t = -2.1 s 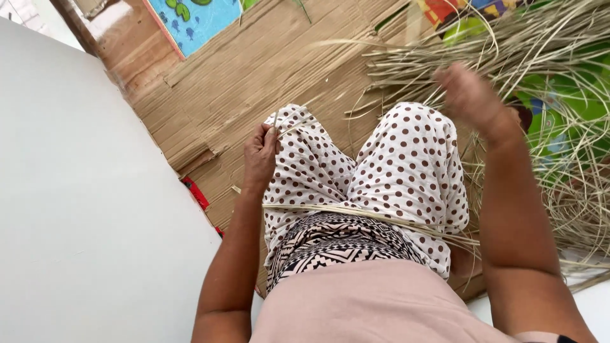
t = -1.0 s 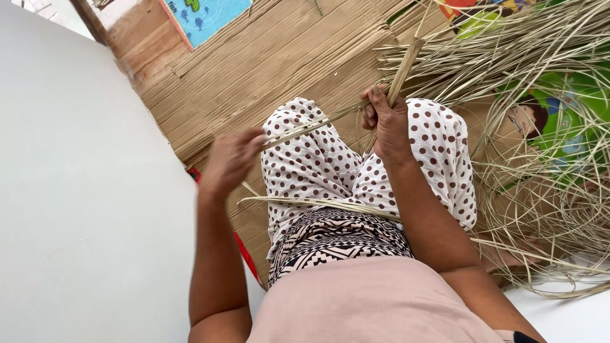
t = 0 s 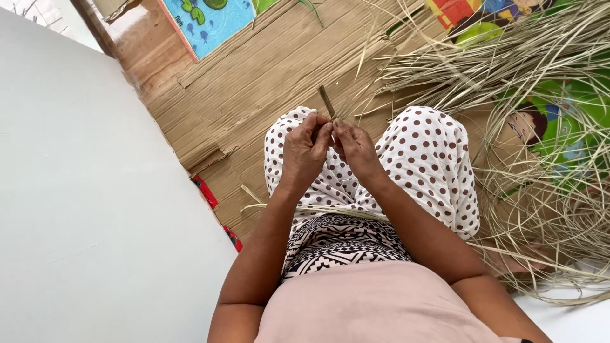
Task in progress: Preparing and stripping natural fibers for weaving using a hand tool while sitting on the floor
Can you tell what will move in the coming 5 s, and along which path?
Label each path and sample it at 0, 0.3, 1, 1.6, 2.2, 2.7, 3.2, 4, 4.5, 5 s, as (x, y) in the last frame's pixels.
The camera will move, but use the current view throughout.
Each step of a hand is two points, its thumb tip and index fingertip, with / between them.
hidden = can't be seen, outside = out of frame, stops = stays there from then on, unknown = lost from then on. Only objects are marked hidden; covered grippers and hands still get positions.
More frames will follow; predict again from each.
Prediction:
flat bamboo scraping tool: (332, 112) (352, 147) (374, 149) (391, 147) (344, 117) (380, 134) (596, 127) (357, 106) (349, 102) (380, 94)
small bunch of fiber strips: (333, 121) (347, 130) (353, 136) (352, 132) (348, 124) (355, 133) (405, 119) (347, 127) (343, 124) (355, 117)
left hand: (331, 125)/(334, 130) (343, 132)/(343, 139) (334, 138)/(332, 148) (315, 138)/(315, 143) (341, 130)/(342, 140) (333, 139)/(332, 148) (341, 131)/(338, 139) (341, 131)/(342, 133) (341, 129)/(344, 133) (340, 134)/(341, 139)
right hand: (339, 120)/(338, 144) (354, 123)/(357, 151) (383, 129)/(377, 156) (403, 124)/(393, 148) (350, 126)/(348, 155) (384, 112)/(374, 132) outside (340, 106)/(355, 121) (329, 101)/(350, 120) (369, 86)/(373, 109)

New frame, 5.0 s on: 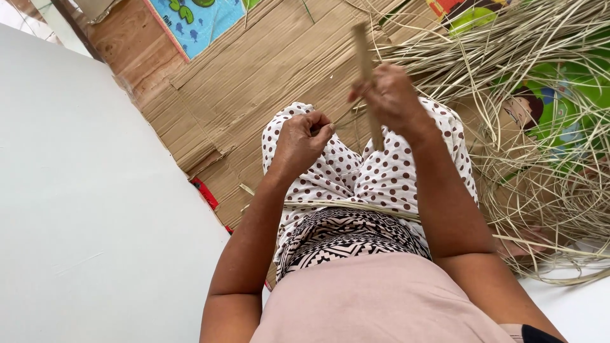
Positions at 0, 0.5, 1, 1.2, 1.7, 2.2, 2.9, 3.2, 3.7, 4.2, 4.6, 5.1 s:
flat bamboo scraping tool: (368, 88) (339, 99) (404, 37) (422, 48) (375, 94) (345, 99) (442, 45) (349, 105) (402, 57) (344, 93) (358, 96) (421, 109)
small bunch of fiber strips: (345, 112) (336, 118) (353, 109) (343, 99) (342, 112) (337, 117) (352, 112) (335, 128) (333, 127) (328, 122) (320, 133) (322, 102)
left hand: (331, 130)/(332, 135) (336, 123)/(333, 129) (333, 130)/(331, 137) (327, 120)/(326, 128) (331, 118)/(332, 124) (339, 118)/(340, 124) (332, 136)/(329, 143) (329, 132)/(334, 130) (316, 139)/(314, 145) (314, 132)/(315, 138) (286, 136)/(283, 129) (311, 117)/(317, 119)
right hand: (356, 81)/(363, 104) (324, 102)/(345, 113) (387, 29)/(402, 47) (403, 44)/(400, 58) (364, 92)/(370, 110) (330, 93)/(348, 107) (431, 25)/(441, 40) (343, 97)/(339, 108) (387, 50)/(398, 67) (332, 92)/(341, 92) (343, 93)/(358, 108) (393, 116)/(374, 126)

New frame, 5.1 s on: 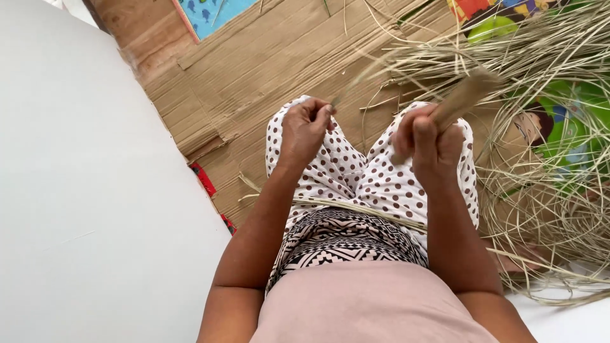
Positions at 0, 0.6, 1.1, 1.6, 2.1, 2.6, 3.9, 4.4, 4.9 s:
flat bamboo scraping tool: (446, 112) (339, 104) (358, 123) (424, 110) (330, 106) (369, 119) (338, 110) (340, 111) (375, 125)
small bunch of fiber strips: (341, 95) (341, 111) (332, 108) (326, 80) (334, 111) (346, 109) (342, 118) (341, 118) (354, 118)
left hand: (328, 110)/(334, 113) (336, 117)/(338, 118) (310, 122)/(311, 124) (294, 115)/(292, 117) (332, 117)/(329, 116) (326, 120)/(327, 120) (338, 125)/(339, 122) (335, 125)/(339, 126) (331, 121)/(333, 125)
right hand: (416, 118)/(394, 125) (344, 106)/(346, 134) (360, 104)/(357, 126) (429, 74)/(408, 98) (337, 108)/(330, 136) (372, 98)/(369, 121) (343, 112)/(342, 140) (343, 113)/(348, 143) (380, 104)/(372, 126)

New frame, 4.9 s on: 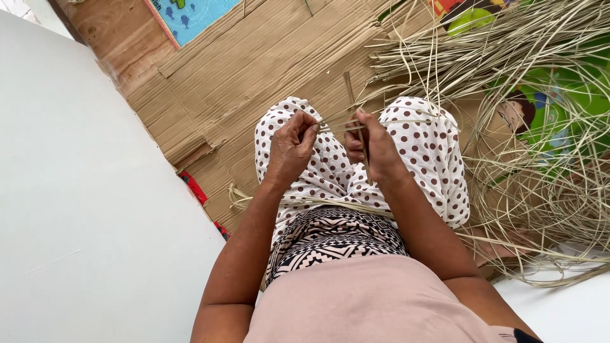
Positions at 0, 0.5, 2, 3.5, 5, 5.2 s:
flat bamboo scraping tool: (358, 128) (428, 106) (352, 124) (387, 113) (319, 118) (329, 118)
small bunch of fiber strips: (337, 122) (348, 113) (327, 127) (289, 100) (324, 135) (329, 137)
left hand: (315, 126)/(317, 129) (283, 125)/(285, 126) (308, 133)/(309, 135) (279, 115)/(281, 116) (323, 136)/(323, 141) (319, 139)/(320, 144)
right hand: (361, 107)/(356, 129) (434, 89)/(420, 109) (353, 109)/(356, 130) (434, 97)/(370, 106) (329, 115)/(319, 143) (338, 113)/(328, 137)

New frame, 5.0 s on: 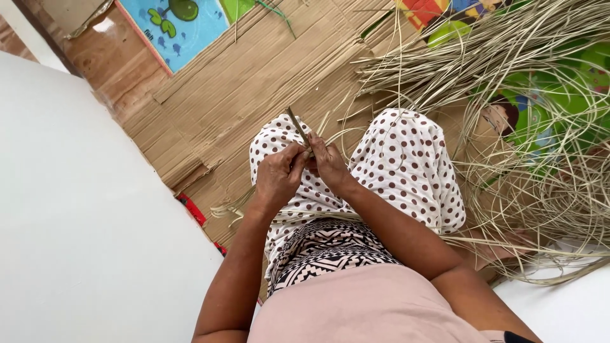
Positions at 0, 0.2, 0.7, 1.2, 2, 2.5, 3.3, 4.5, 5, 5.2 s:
flat bamboo scraping tool: (303, 136) (313, 135) (347, 139) (352, 130) (340, 130) (333, 133) (343, 127) (387, 134) (314, 137) (312, 139)
small bunch of fiber strips: (309, 152) (313, 154) (311, 150) (299, 152) (342, 149) (338, 149) (311, 139) (306, 138) (318, 145) (317, 146)
left hand: (306, 154)/(307, 158) (303, 157)/(304, 162) (279, 163)/(279, 170) (253, 168)/(255, 169) (345, 154)/(345, 151) (336, 155)/(334, 160) (297, 151)/(304, 161) (284, 155)/(286, 163) (318, 149)/(321, 157) (315, 150)/(318, 158)
right hand: (312, 132)/(305, 160) (321, 130)/(313, 154) (351, 119)/(344, 141) (357, 120)/(347, 140) (348, 137)/(342, 145) (342, 136)/(332, 152) (348, 120)/(343, 144) (392, 117)/(386, 136) (322, 143)/(330, 164) (322, 145)/(328, 165)

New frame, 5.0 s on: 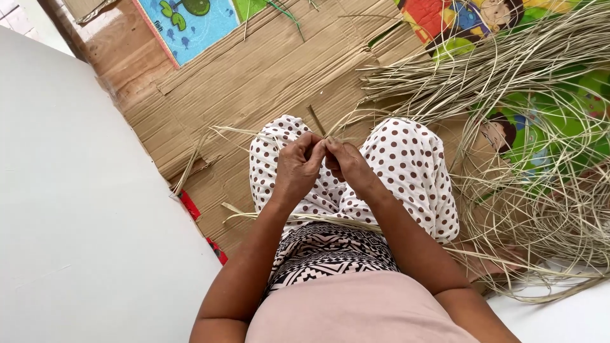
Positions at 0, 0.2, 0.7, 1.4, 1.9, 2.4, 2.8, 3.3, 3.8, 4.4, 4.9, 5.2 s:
flat bamboo scraping tool: (321, 131) (319, 133) (357, 145) (396, 132) (420, 121) (325, 139) (324, 140) (367, 144) (450, 116) (346, 173) (335, 131) (340, 125)
small bunch of fiber strips: (325, 139) (324, 140) (323, 139) (303, 147) (288, 139) (328, 146) (327, 146) (329, 144) (318, 145) (248, 93) (290, 117) (309, 123)
left hand: (325, 143)/(328, 152) (322, 144)/(325, 152) (307, 146)/(310, 157) (281, 152)/(282, 160) (272, 147)/(277, 153) (324, 151)/(327, 157) (324, 150)/(329, 158) (305, 147)/(306, 157) (248, 146)/(251, 153) (246, 107)/(254, 112) (287, 126)/(290, 131) (302, 130)/(304, 135)
right hand: (330, 137)/(335, 160) (329, 139)/(334, 160) (356, 127)/(355, 145) (400, 115)/(393, 134) (436, 101)/(408, 119) (332, 145)/(333, 168) (329, 142)/(335, 168) (370, 125)/(365, 144) (463, 96)/(448, 119) (350, 170)/(350, 172) (338, 140)/(346, 149) (332, 137)/(346, 146)

